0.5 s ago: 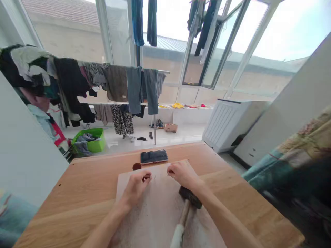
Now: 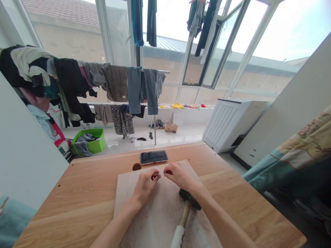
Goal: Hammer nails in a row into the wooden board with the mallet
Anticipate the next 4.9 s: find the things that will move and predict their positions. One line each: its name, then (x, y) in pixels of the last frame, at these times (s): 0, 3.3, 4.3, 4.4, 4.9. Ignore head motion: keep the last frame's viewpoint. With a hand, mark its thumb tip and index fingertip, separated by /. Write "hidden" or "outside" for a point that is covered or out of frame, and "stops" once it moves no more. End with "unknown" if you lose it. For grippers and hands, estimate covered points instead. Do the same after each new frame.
black rubber mallet: (185, 214) (204, 209) (213, 203) (214, 205) (208, 191)
small steel nail: hidden (160, 187) (182, 171) (185, 173) (185, 175)
left hand: (160, 176)/(161, 176) (161, 186)/(164, 190) (184, 171)/(184, 170) (185, 173)/(186, 173) (185, 176)/(187, 172)

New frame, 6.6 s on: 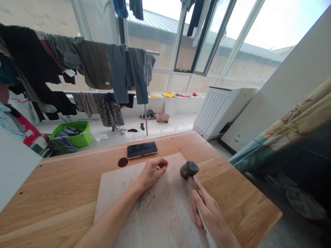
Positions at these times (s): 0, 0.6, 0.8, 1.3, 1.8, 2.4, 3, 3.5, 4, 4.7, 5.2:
black rubber mallet: (195, 189) (184, 183) (180, 181) (189, 194) (188, 194) (188, 193) (187, 193) (177, 180) (183, 195) (188, 198) (186, 198)
small steel nail: hidden hidden hidden hidden (158, 174) (159, 167) (159, 170) stops
left hand: (165, 168)/(168, 168) (167, 169)/(170, 163) (167, 169)/(171, 162) (151, 192)/(152, 189) (155, 180)/(161, 180) (160, 168)/(162, 169) (158, 171)/(161, 172) (159, 172)/(163, 165) (152, 197)/(152, 194) (147, 174)/(150, 172) (152, 175)/(156, 174)

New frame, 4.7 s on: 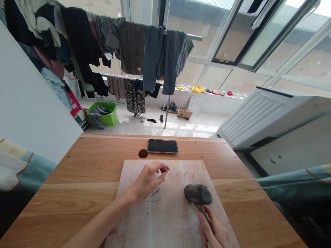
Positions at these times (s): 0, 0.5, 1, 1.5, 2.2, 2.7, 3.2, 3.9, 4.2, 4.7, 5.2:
black rubber mallet: (203, 210) (202, 211) (185, 191) (189, 208) (189, 208) (189, 208) (189, 207) (177, 193) (175, 194) (182, 213) (183, 213)
left hand: (165, 172)/(169, 172) (169, 174)/(174, 174) (167, 174)/(174, 167) (156, 192)/(156, 190) (162, 171)/(162, 173) (161, 172)/(162, 173) (162, 172)/(162, 173) (160, 174)/(165, 169) (160, 175)/(164, 168) (155, 199)/(154, 198) (154, 169)/(155, 167)
right hand: (197, 212)/(192, 206) (197, 211)/(194, 215) (182, 187)/(177, 185) (185, 199)/(177, 192) (185, 198)/(178, 192) (185, 199)/(178, 192) (185, 199)/(177, 192) (171, 188)/(167, 183) (170, 190)/(166, 185) (178, 213)/(174, 207) (179, 211)/(175, 204)

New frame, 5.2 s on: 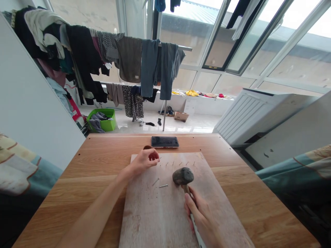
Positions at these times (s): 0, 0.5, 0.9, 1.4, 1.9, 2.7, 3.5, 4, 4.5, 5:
black rubber mallet: (188, 195) (188, 195) (188, 193) (175, 176) (173, 178) (182, 191) (182, 192) (173, 177) (166, 175) (181, 181)
small steel nail: (156, 182) (156, 182) (156, 182) (156, 182) (156, 182) (151, 162) (155, 164) (155, 164) (155, 166) hidden
left hand: (160, 160)/(160, 159) (160, 164)/(162, 164) (159, 166)/(162, 165) (159, 165)/(163, 160) (159, 167)/(159, 161) (151, 162)/(150, 163) (154, 164)/(156, 165) (154, 164)/(158, 159) (152, 165)/(157, 161) (157, 171)/(155, 170)
right hand: (184, 193)/(180, 190) (184, 192)/(180, 191) (183, 189)/(179, 188) (170, 172)/(166, 170) (169, 175)/(166, 174) (180, 191)/(174, 189) (180, 191)/(174, 188) (170, 175)/(166, 174) (163, 174)/(159, 172) (177, 179)/(173, 178)

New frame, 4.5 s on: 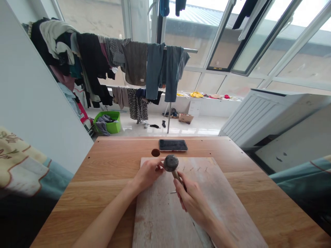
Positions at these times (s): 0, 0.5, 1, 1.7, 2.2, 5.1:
black rubber mallet: (178, 180) (194, 187) (203, 196) (184, 186) (174, 179) (196, 206)
small steel nail: (174, 193) (174, 193) (174, 177) (159, 169) (159, 169) (152, 170)
left hand: (161, 169)/(167, 165) (167, 176)/(166, 174) (169, 181)/(174, 183) (158, 169)/(160, 170) (158, 169)/(161, 162) unknown
right hand: (175, 179)/(170, 177) (190, 186)/(185, 183) (200, 195)/(194, 195) (180, 184)/(175, 184) (170, 177)/(166, 177) (251, 228)/(244, 214)

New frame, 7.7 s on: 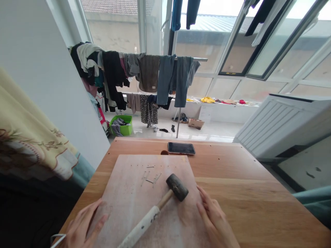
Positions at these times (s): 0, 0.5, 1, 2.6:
black rubber mallet: (163, 202) (163, 202) (163, 202) (242, 212)
pale wooden board: (149, 199) (126, 202) (192, 205) (192, 200)
left hand: (101, 216)/(102, 203) (73, 217)/(73, 207) (144, 221)/(144, 207) (214, 174)/(217, 174)
right hand: (200, 202)/(197, 187) (175, 213)/(171, 195) (249, 219)/(247, 207) (243, 215)/(235, 200)

